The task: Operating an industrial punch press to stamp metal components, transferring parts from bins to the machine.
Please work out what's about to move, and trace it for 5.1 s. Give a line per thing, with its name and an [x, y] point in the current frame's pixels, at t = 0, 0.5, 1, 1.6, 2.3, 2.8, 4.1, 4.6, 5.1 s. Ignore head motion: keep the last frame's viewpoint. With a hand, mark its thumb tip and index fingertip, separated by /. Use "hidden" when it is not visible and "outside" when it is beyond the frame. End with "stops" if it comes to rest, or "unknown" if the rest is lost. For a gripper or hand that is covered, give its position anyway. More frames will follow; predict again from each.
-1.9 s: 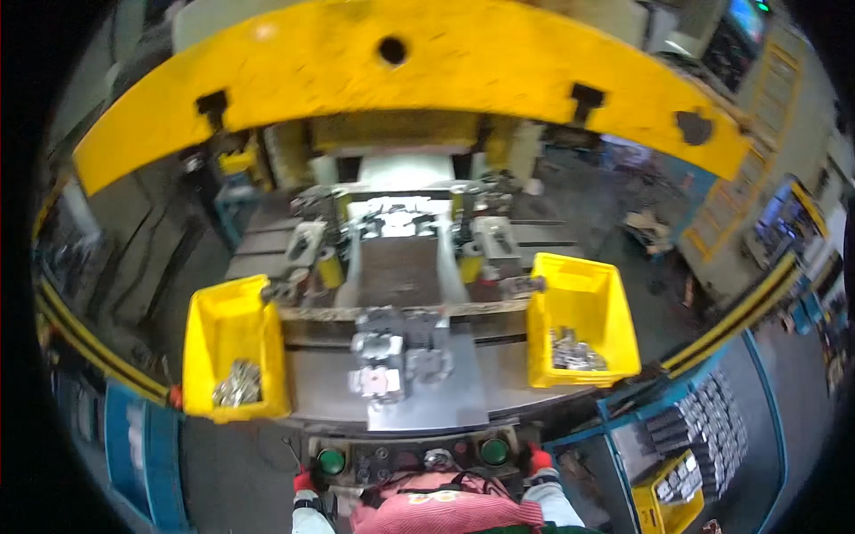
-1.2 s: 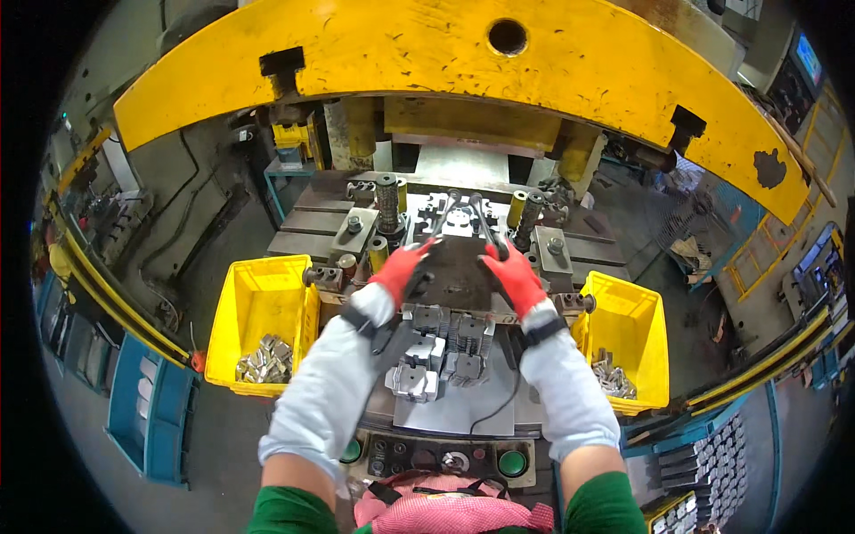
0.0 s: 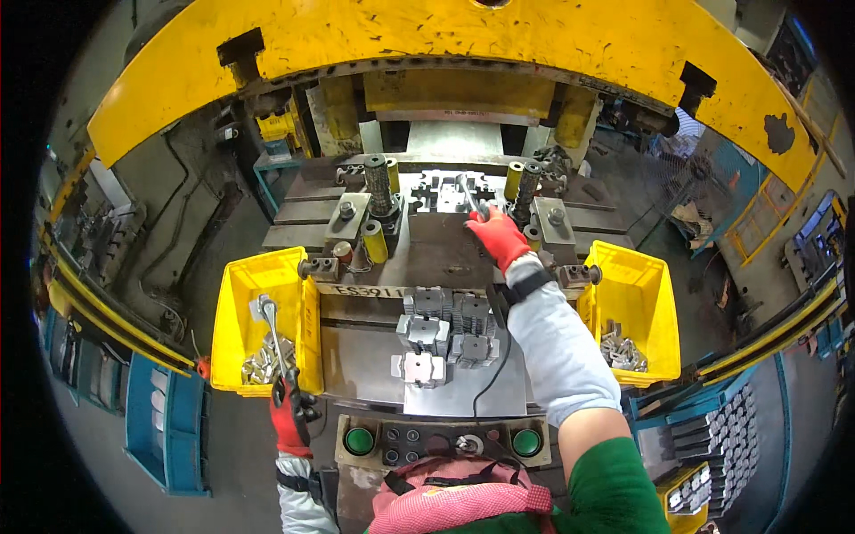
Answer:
metal magnetic pickup tool: [277, 344] [276, 386] [266, 382] [258, 405] [257, 424] [336, 431] [326, 425] [218, 370] [429, 201]
metal magnetic pickup tool: [472, 199] [622, 376] [500, 379] [468, 211] [520, 238] [571, 432] [553, 428] [670, 357] [468, 204]
flat sheet metal blank: [474, 348] [474, 348] [481, 341] [450, 192] [451, 195] [451, 195] hidden hidden hidden
left hand: [284, 377]/[292, 371] [277, 402]/[296, 409] [282, 412]/[292, 403] [278, 430]/[282, 426] [283, 438]/[287, 442] [358, 452]/[342, 439] [353, 437]/[335, 434] [250, 402]/[245, 390] [420, 224]/[418, 233]
right hand: [470, 223]/[481, 216] [608, 410]/[621, 393] [503, 418]/[509, 393] [469, 238]/[475, 229] [515, 268]/[521, 253] [561, 443]/[575, 438] [533, 441]/[550, 439] [638, 376]/[646, 368] [463, 231]/[471, 221]

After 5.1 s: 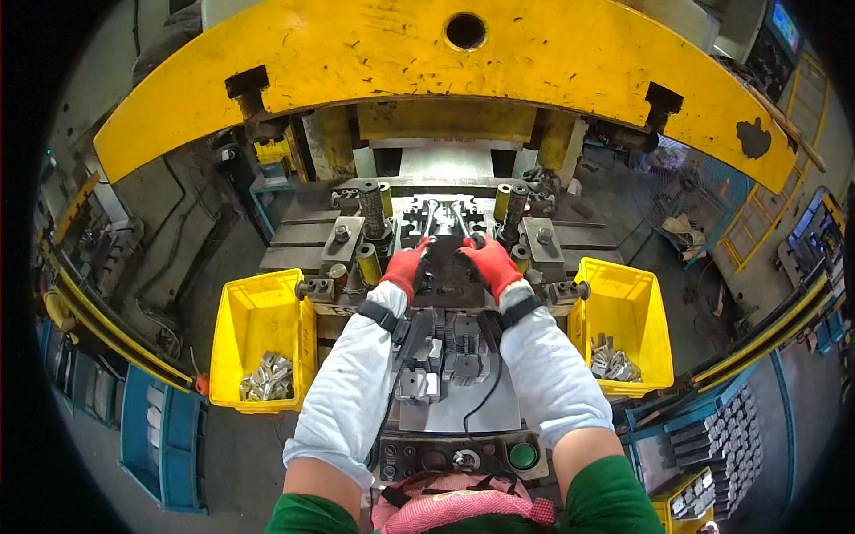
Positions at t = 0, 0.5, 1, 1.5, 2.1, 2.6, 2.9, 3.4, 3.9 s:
metal magnetic pickup tool: [427, 224] [272, 374] [275, 380] [269, 392] [254, 437] [335, 438] stops
metal magnetic pickup tool: [465, 227] [626, 375] [494, 391] [469, 231] [560, 267] [560, 442] stops
flat sheet metal blank: [465, 367] [465, 367] [474, 358] [451, 212] [450, 217] [450, 217] [450, 217] hidden hidden
small stamped metal bracket: [432, 207] [268, 333] hidden hidden hidden hidden hidden hidden hidden
small stamped metal bracket: [457, 207] [628, 344] hidden hidden hidden hidden hidden hidden hidden
left hand: [420, 246]/[418, 254] [279, 403]/[288, 404] [291, 413]/[301, 404] [299, 426]/[296, 416] [287, 450]/[280, 449] [358, 451]/[350, 452] [359, 467]/[334, 455] [359, 457]/[332, 454] [357, 454]/[333, 452]
right hand: [460, 252]/[468, 243] [610, 403]/[624, 388] [504, 426]/[509, 402] [468, 254]/[471, 250] [549, 312]/[561, 296] [540, 460]/[554, 454] [531, 459]/[554, 453] stops

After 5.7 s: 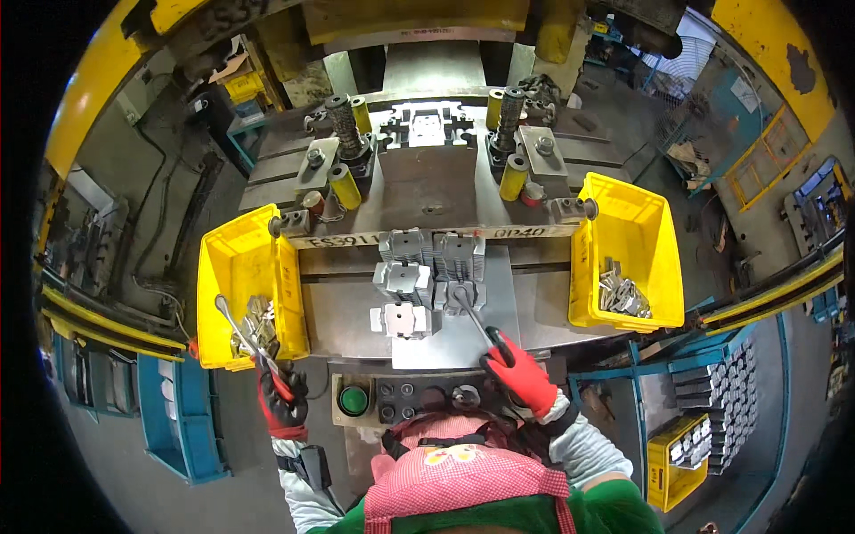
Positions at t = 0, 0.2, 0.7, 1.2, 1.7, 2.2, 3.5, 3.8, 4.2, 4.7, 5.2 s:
metal magnetic pickup tool: [246, 339] [224, 367] [238, 376] [267, 404] [278, 412] [283, 402] [314, 401] [324, 395] [312, 402] [319, 394] [322, 392]
metal magnetic pickup tool: [480, 324] [498, 294] [445, 141] [534, 184] [436, 139] [434, 135] [578, 203] [605, 370] [542, 365] [549, 370] [550, 368]
flat sheet metal blank: [458, 296] [473, 253] [426, 124] [418, 125] [419, 122] [423, 112] [401, 122] [401, 122] [401, 122] [401, 122] hidden
left hand: [266, 373]/[273, 355] [268, 387]/[263, 371] [271, 396]/[271, 392] [292, 409]/[296, 414] [302, 419]/[305, 420] [306, 412]/[311, 417] [332, 409]/[331, 411] [343, 401]/[342, 398] [359, 395]/[346, 395] [352, 403]/[331, 404] [347, 396]/[339, 399]
right hand: [490, 366]/[497, 334] [508, 344]/[512, 308] [445, 169]/[453, 160] [522, 228]/[536, 203] [441, 165]/[443, 164] [432, 161]/[448, 149] [557, 251]/[574, 231] [591, 378]/[607, 375] [535, 389]/[558, 382] [528, 388]/[548, 383] [529, 385]/[547, 382]

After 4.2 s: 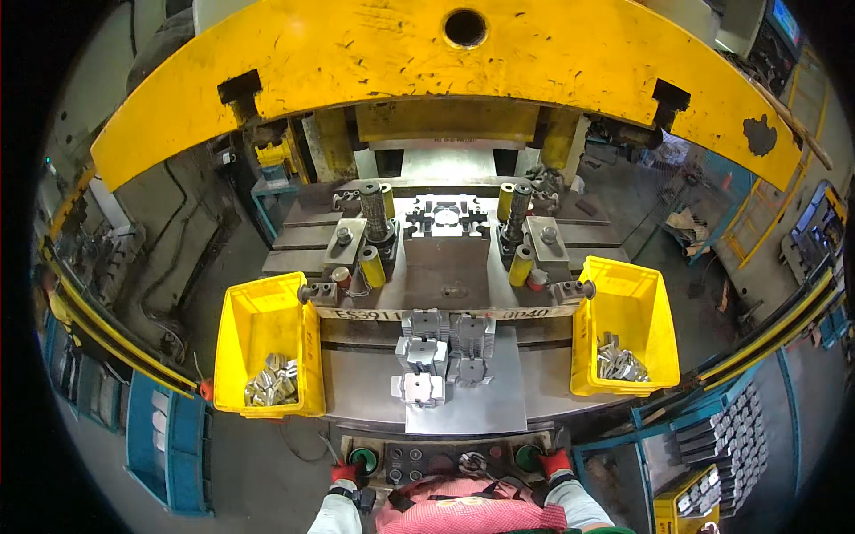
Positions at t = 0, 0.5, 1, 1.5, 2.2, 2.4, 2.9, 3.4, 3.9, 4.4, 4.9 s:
metal magnetic pickup tool: [333, 451] [342, 445] [345, 444] [280, 335] [384, 250] [308, 351] [302, 378] [309, 380] [287, 416] [348, 445] [348, 439]
metal magnetic pickup tool: [558, 438] [565, 443] [567, 441] [643, 333] [572, 260] [643, 359] [502, 394] [505, 248] [493, 230] [621, 439] [571, 442]
flat sheet metal blank: [470, 370] [470, 370] [470, 370] [470, 370] [470, 370] [470, 370] [470, 370] [485, 217] [465, 222] stops
small stamped metal bracket: hidden hidden hidden hidden [385, 205] [306, 312] hidden hidden hidden hidden hidden
small stamped metal bracket: hidden hidden hidden hidden [565, 219] [651, 322] hidden hidden hidden hidden hidden
left hand: [380, 452]/[367, 451] [373, 458]/[351, 456] [369, 451]/[360, 453] [305, 370]/[304, 359] [389, 302]/[384, 290] [323, 390]/[321, 381] [315, 413]/[325, 406] [334, 415]/[332, 403] [313, 439]/[312, 434] [364, 453]/[359, 459] [377, 457]/[353, 452]
right hand: [550, 460]/[573, 454] [543, 458]/[563, 455] [545, 456]/[563, 454] [616, 368]/[628, 359] [552, 309]/[572, 284] [616, 395]/[635, 378] [510, 429]/[518, 403] [505, 282]/[510, 261] [499, 267]/[506, 254] [606, 449]/[617, 447] [546, 462]/[572, 455]

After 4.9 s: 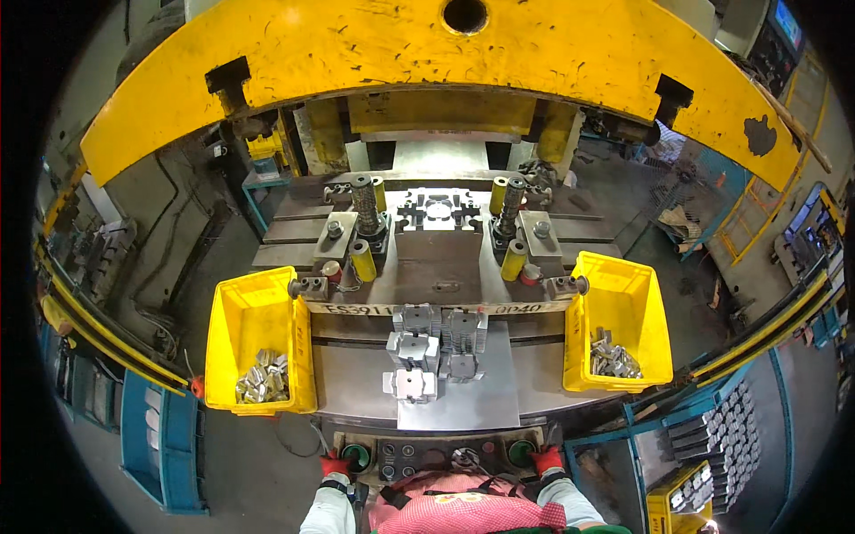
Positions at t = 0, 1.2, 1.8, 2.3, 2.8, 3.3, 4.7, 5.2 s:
metal magnetic pickup tool: [323, 441] [273, 459] [426, 213] [325, 272] [275, 334] [267, 397] [248, 428] [293, 455]
metal magnetic pickup tool: [552, 434] [627, 430] [470, 218] [580, 271] [461, 216] [610, 381] [450, 226] [649, 368]
flat sheet metal blank: [462, 367] [462, 367] [462, 367] [462, 367] [462, 367] [462, 367] [436, 207] [436, 210]
small stamped metal bracket: hidden hidden hidden [329, 232] [268, 292] hidden hidden hidden
small stamped metal bracket: hidden hidden hidden hidden [453, 188] [614, 351] hidden hidden
left hand: [355, 458]/[330, 454] [294, 465]/[300, 463] [417, 240]/[417, 243] [334, 326]/[330, 309] [289, 377]/[293, 369] [274, 422]/[292, 432] [278, 452]/[278, 453] [312, 464]/[314, 472]
right hand: [528, 455]/[554, 447] [601, 441]/[607, 438] [470, 255]/[479, 237] [565, 319]/[577, 295] [457, 240]/[472, 225] [596, 417]/[613, 398] [452, 249]/[458, 245] [614, 387]/[627, 382]

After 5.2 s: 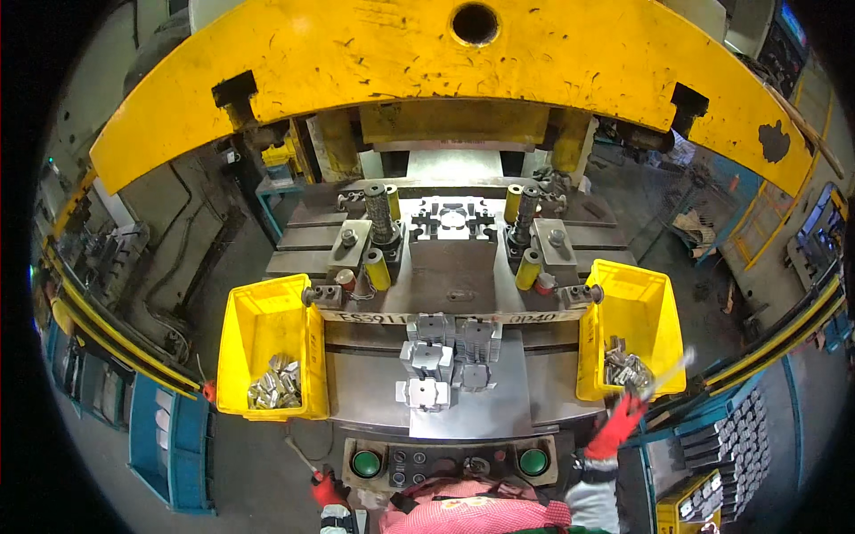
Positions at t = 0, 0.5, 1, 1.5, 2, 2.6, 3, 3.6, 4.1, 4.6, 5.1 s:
metal magnetic pickup tool: [305, 458] [340, 444] [331, 451] [330, 446] [236, 437] [437, 227] [289, 337] [286, 383] [270, 379] [258, 412] [269, 413]
metal magnetic pickup tool: [664, 378] [565, 445] [561, 444] [560, 443] [667, 417] [475, 227] [642, 351] [498, 398] [497, 241] [469, 235] [461, 235]
flat sheet metal blank: [474, 375] [474, 375] [474, 375] [474, 375] [474, 375] [474, 375] [474, 375] [474, 375] [472, 210] [457, 217] [457, 217]
small stamped metal bracket: hidden hidden hidden hidden hidden [441, 206] [290, 293] hidden hidden hidden hidden
small stamped metal bracket: hidden hidden hidden hidden hidden [466, 205] [646, 312] hidden hidden hidden hidden
left hand: [324, 467]/[325, 475] [366, 461]/[345, 457] [360, 466]/[335, 462] [357, 459]/[334, 456] [262, 453]/[264, 449] [441, 247]/[429, 255] [303, 378]/[298, 365] [301, 420]/[302, 412] [287, 414]/[295, 406] [279, 440]/[286, 433] [287, 442]/[294, 435]
right hand: [628, 397]/[642, 392] [541, 463]/[564, 458] [535, 461]/[561, 454] [537, 460]/[557, 455] [641, 423]/[656, 425] [474, 251]/[483, 239] [619, 387]/[637, 366] [505, 431]/[511, 408] [499, 275]/[503, 258] [473, 259]/[479, 251] [462, 253]/[469, 251]

